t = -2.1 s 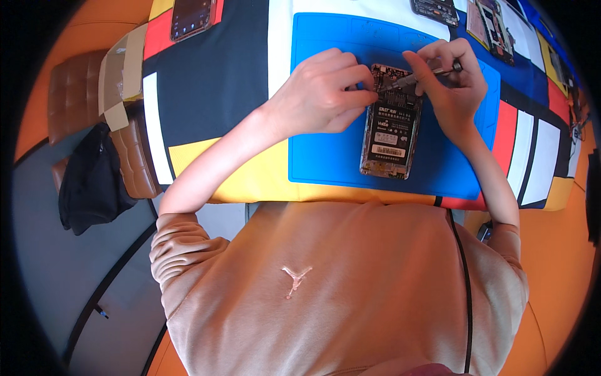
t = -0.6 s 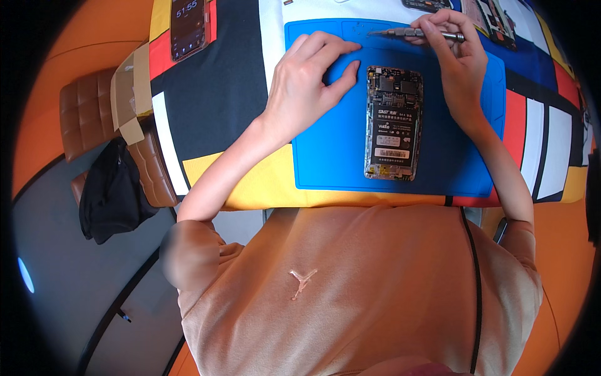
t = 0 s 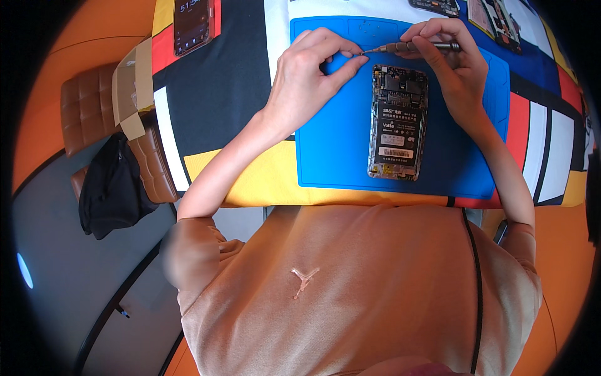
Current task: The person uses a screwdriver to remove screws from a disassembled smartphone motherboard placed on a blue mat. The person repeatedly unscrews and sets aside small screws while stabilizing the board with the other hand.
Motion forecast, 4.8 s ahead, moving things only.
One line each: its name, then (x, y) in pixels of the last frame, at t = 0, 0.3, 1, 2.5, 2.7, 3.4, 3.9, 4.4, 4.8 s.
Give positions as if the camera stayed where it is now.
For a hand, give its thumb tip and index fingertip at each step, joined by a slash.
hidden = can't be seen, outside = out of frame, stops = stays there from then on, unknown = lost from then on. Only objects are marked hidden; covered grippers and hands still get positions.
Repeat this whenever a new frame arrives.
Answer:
silver precision screwdriver: (413, 48) (413, 49) (413, 49) (411, 54) (412, 54) (414, 59) (424, 60) (424, 92) (424, 93)
left hand: (360, 63)/(356, 56) (360, 64)/(356, 56) (360, 64)/(356, 56) (360, 67)/(358, 58) (360, 67)/(358, 58) (362, 70)/(363, 59) (355, 56)/(352, 54) (358, 48)/(351, 52) (361, 50)/(356, 48)
right hand: (423, 47)/(419, 35) (422, 47)/(419, 37) (421, 49)/(415, 37) (422, 54)/(416, 40) (422, 54)/(417, 41) (416, 61)/(416, 36) (424, 57)/(431, 43) (427, 84)/(443, 71) (428, 85)/(442, 70)

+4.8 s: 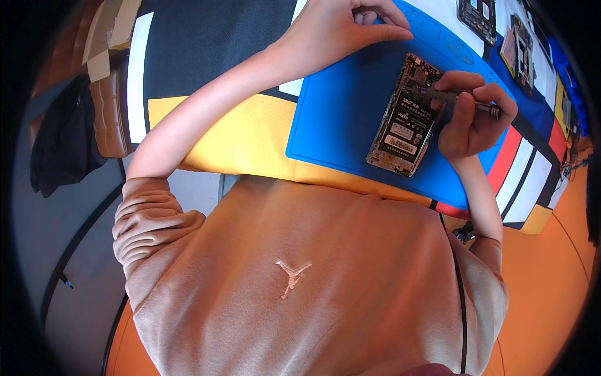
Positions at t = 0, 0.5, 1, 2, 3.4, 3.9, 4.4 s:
silver precision screwdriver: (453, 99) (447, 104) (445, 89) (447, 86) (442, 84) stops
right hand: (458, 93)/(477, 87) (431, 96)/(463, 90) (441, 96)/(447, 83) (452, 96)/(455, 82) (444, 93)/(445, 71) (445, 89)/(440, 71) (438, 91)/(443, 76)

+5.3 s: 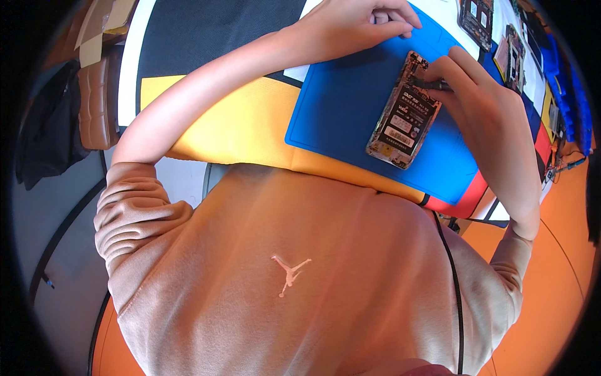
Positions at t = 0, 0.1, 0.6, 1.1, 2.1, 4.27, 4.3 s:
silver precision screwdriver: (439, 85) (435, 87) (436, 89) (454, 84) (453, 69) (467, 134) (467, 134)
left hand: (403, 29)/(407, 27) (402, 30)/(407, 28) (402, 33)/(406, 28) (394, 45)/(410, 33) (390, 49)/(404, 36) (389, 35)/(398, 35) (389, 35)/(398, 35)
right hand: (436, 90)/(439, 76) (433, 87)/(440, 78) (430, 91)/(438, 80) (441, 79)/(427, 72) (448, 70)/(426, 57) (446, 122)/(448, 124) (447, 121)/(448, 124)

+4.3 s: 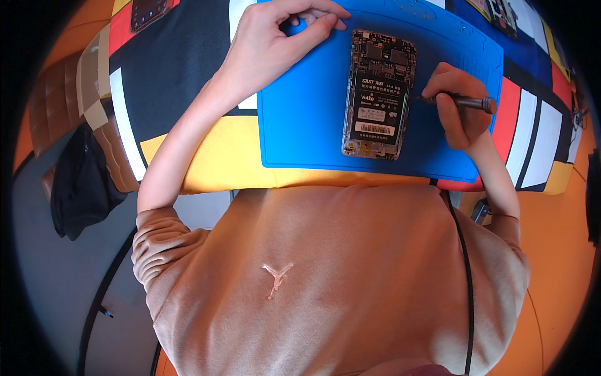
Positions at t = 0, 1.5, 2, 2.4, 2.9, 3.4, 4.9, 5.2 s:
right hand: (428, 93)/(430, 96) (431, 94)/(465, 114) (432, 89)/(467, 114) (429, 90)/(464, 111) (435, 90)/(464, 106) (434, 88)/(462, 106) (436, 84)/(466, 91) (446, 81)/(462, 62)

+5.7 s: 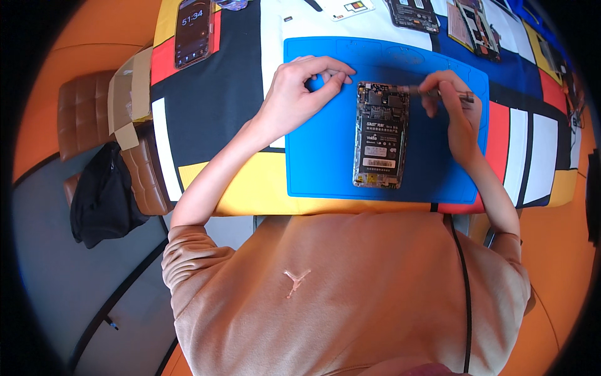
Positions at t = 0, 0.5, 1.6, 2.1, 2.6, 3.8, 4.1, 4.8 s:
silver precision screwdriver: (429, 92) (400, 75) (404, 93) (404, 94) (404, 94) (405, 94) (405, 93) (417, 108)
left hand: (342, 77)/(351, 73) (342, 77)/(351, 74) (352, 97)/(353, 90) (347, 96)/(352, 88) (349, 96)/(352, 90) (353, 97)/(353, 91) (353, 97)/(353, 91) (354, 77)/(355, 75)
right hand: (439, 86)/(418, 88) (404, 83)/(386, 71) (404, 100)/(393, 91) (404, 101)/(393, 91) (398, 104)/(395, 91) (400, 105)/(391, 91) (400, 103)/(392, 91) (413, 108)/(407, 101)

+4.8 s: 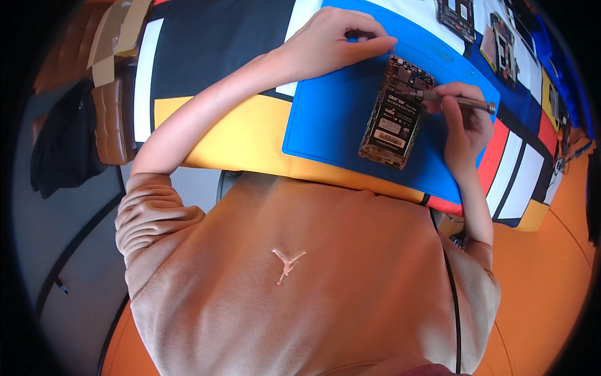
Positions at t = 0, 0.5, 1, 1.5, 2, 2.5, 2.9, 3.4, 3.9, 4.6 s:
silver precision screwdriver: (441, 99) (434, 108) (429, 111) (427, 108) (409, 106) (418, 103) (405, 109) (406, 102) (401, 101) (409, 91)
right hand: (438, 98)/(435, 89) (426, 106)/(423, 99) (415, 110)/(414, 102) (415, 110)/(418, 98) (416, 111)/(413, 100) (416, 112)/(421, 95) (405, 117)/(413, 102) (404, 110)/(416, 99) (401, 118)/(408, 105) (397, 118)/(411, 108)

